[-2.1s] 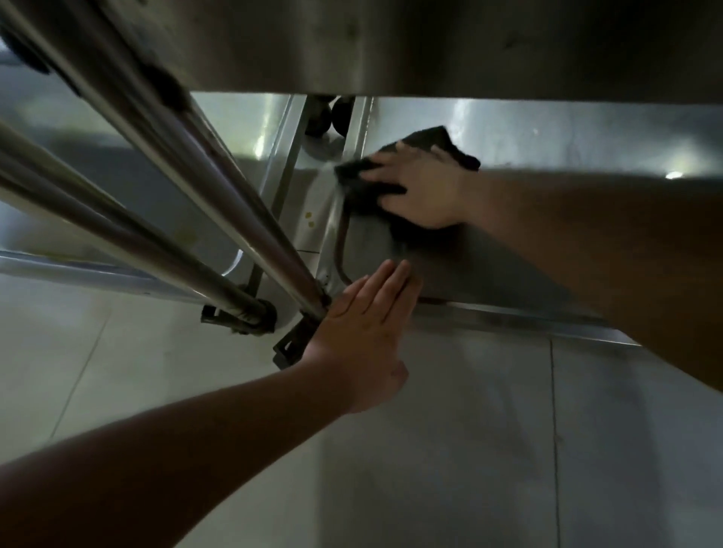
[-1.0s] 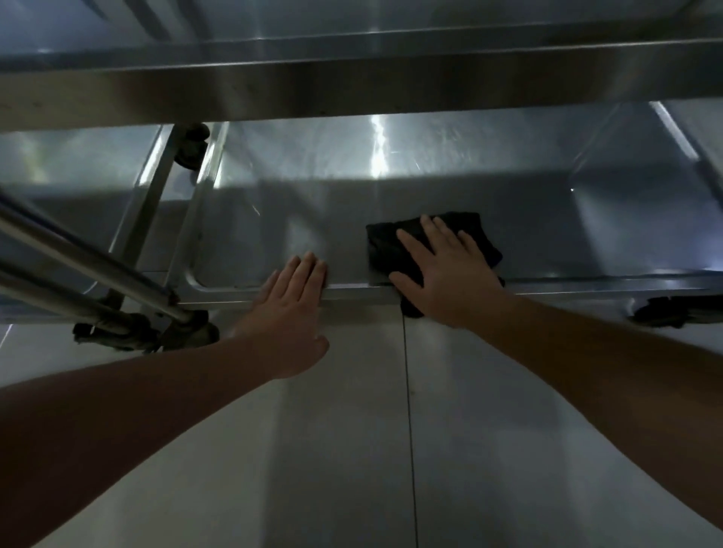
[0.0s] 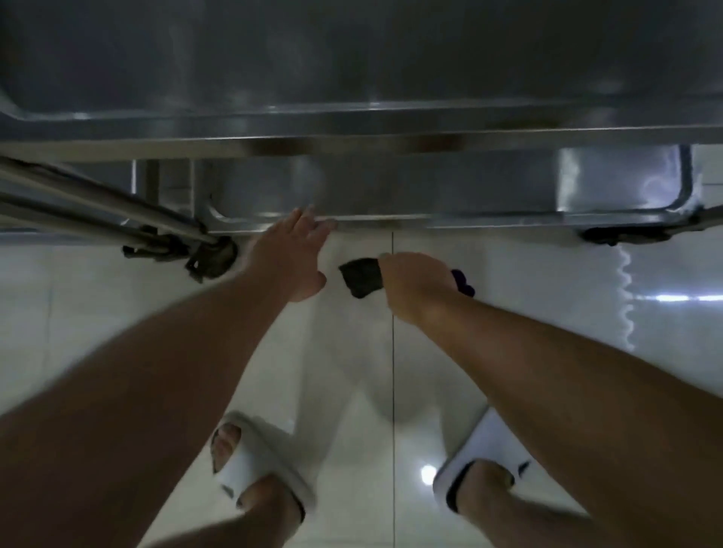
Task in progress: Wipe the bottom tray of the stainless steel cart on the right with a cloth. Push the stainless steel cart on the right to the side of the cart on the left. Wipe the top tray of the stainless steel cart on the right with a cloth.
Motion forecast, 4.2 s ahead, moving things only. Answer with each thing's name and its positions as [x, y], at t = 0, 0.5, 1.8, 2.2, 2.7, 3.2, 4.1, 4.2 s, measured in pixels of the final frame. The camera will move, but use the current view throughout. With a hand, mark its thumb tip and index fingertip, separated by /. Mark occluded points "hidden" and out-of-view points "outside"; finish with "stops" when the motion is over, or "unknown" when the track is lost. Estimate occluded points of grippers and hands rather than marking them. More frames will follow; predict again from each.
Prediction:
dark cleaning cloth: [398, 278] [446, 450] hidden hidden hidden hidden hidden hidden
left hand: [322, 273]/[327, 210] [262, 418]/[248, 340] unknown
right hand: [402, 280]/[390, 260] [471, 472]/[463, 452] unknown

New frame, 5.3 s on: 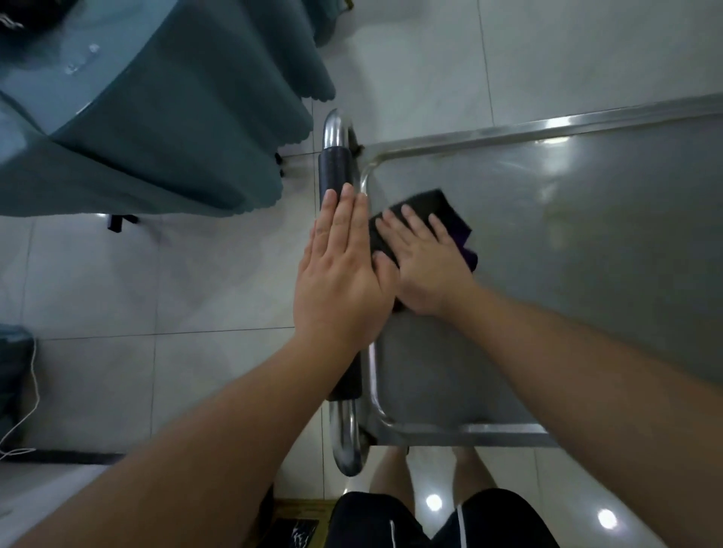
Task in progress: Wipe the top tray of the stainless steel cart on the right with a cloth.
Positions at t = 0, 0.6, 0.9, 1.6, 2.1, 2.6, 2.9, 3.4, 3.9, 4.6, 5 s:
dark cleaning cloth: [423, 240] [494, 346] [461, 182] [546, 371] [548, 190] [592, 300] [636, 382] [635, 157] [697, 324] [402, 396] [615, 371]
left hand: [377, 248]/[351, 194] [399, 253]/[366, 196] [396, 244]/[366, 196] [403, 239]/[373, 194] [396, 240]/[367, 198] [401, 243]/[373, 196] [389, 250]/[368, 199] [386, 253]/[365, 199] [385, 252]/[367, 200] [398, 252]/[372, 200] [398, 253]/[377, 205]
right hand: [378, 248]/[381, 219] [461, 363]/[462, 320] [428, 184]/[437, 154] [512, 385]/[519, 336] [515, 187]/[523, 158] [555, 310]/[562, 268] [597, 393]/[594, 344] [599, 156]/[603, 125] [659, 324]/[661, 283] [373, 413]/[373, 368] [579, 378]/[582, 329]

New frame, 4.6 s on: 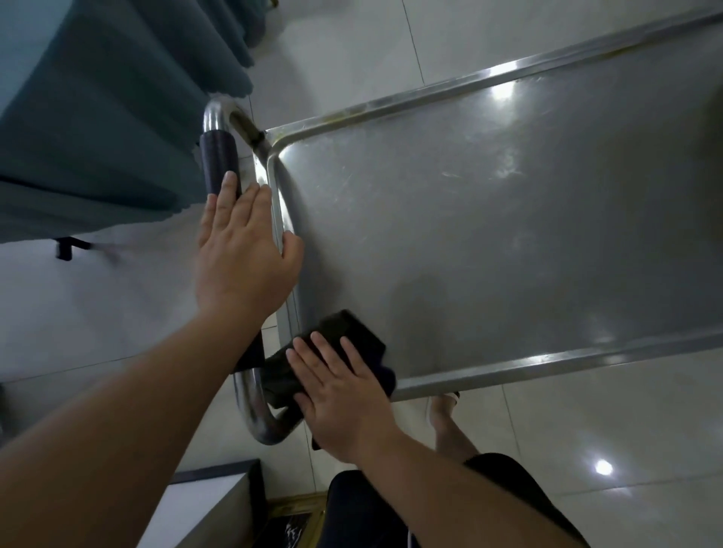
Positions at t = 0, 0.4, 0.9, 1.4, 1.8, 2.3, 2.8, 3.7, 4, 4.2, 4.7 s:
dark cleaning cloth: [330, 367] [517, 310] [344, 326] [554, 208] [340, 262] [531, 162] [301, 220] [302, 166] [400, 121] [517, 80] [303, 141]
right hand: [302, 387]/[299, 345] [488, 322]/[487, 278] [306, 332]/[323, 289] [519, 206]/[543, 175] [309, 268]/[328, 227] [494, 156]/[525, 129] [263, 266]/[256, 224] [268, 182]/[270, 150] [369, 133]/[380, 93] [480, 71]/[519, 51] [267, 156]/[278, 120]

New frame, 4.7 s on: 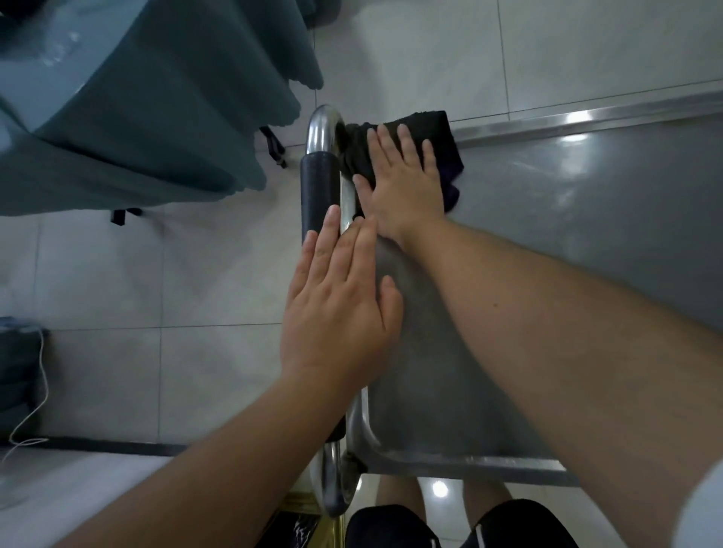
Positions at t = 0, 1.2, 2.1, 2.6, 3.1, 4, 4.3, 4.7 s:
dark cleaning cloth: [401, 160] [440, 407] [416, 162] [405, 213] [437, 349] [608, 406] outside outside
left hand: [383, 272]/[361, 215] [382, 268]/[365, 220] [381, 269]/[370, 224] [386, 268]/[373, 226] [389, 269]/[369, 229] [504, 369]/[485, 313] [576, 387]/[548, 332] [693, 366]/[647, 313]
right hand: [359, 173]/[376, 132] [412, 444]/[401, 393] [380, 160]/[394, 123] [362, 236]/[361, 195] [398, 370]/[397, 323] [563, 412]/[574, 362] [685, 409]/[697, 357] outside

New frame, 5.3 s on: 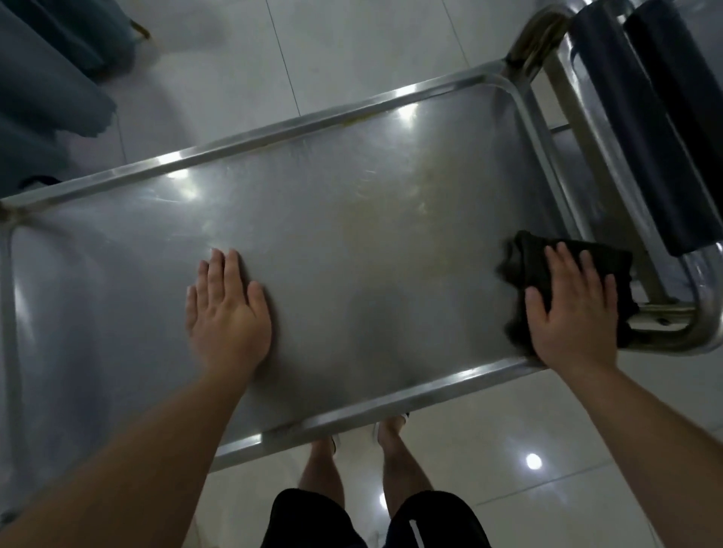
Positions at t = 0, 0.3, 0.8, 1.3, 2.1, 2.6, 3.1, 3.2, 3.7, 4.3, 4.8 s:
dark cleaning cloth: [569, 294] [387, 332] [488, 238] [323, 291] [340, 202] [356, 148] [499, 121] [438, 131] [365, 116] [553, 275] [467, 147]
left hand: [251, 283]/[225, 252] [251, 286]/[223, 254] [252, 289]/[224, 254] [249, 293]/[225, 255] [253, 294]/[226, 255] stops
right hand: [536, 290]/[555, 253] [358, 350]/[357, 303] [459, 254]/[461, 211] [297, 312]/[293, 268] [306, 210]/[319, 170] [330, 169]/[326, 134] [461, 111]/[490, 85] [402, 128]/[430, 99] [342, 140]/[336, 96] [522, 284]/[535, 241] [437, 160]/[444, 121]

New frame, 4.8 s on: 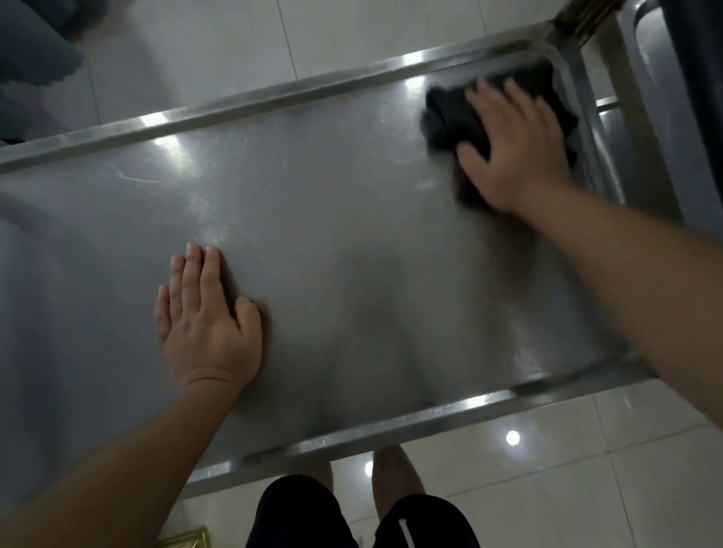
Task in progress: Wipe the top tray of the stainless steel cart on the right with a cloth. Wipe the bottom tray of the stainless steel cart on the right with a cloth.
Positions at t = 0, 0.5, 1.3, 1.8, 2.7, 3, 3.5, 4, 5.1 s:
dark cleaning cloth: [499, 130] [507, 320] [370, 205] [325, 221] [288, 415] [301, 447] [291, 541] outside [171, 400]
left hand: [238, 298]/[204, 249] [238, 298]/[202, 248] [238, 296]/[200, 248] [240, 296]/[204, 251] [194, 338]/[175, 288] [178, 437]/[171, 380] outside/[165, 537] outside [137, 435]/[133, 430]
right hand: [462, 144]/[472, 95] [475, 343]/[478, 286] [334, 230]/[344, 171] [294, 252]/[296, 194] [234, 487]/[257, 382] [300, 481]/[255, 430] outside/[291, 535] outside [185, 409]/[173, 389]

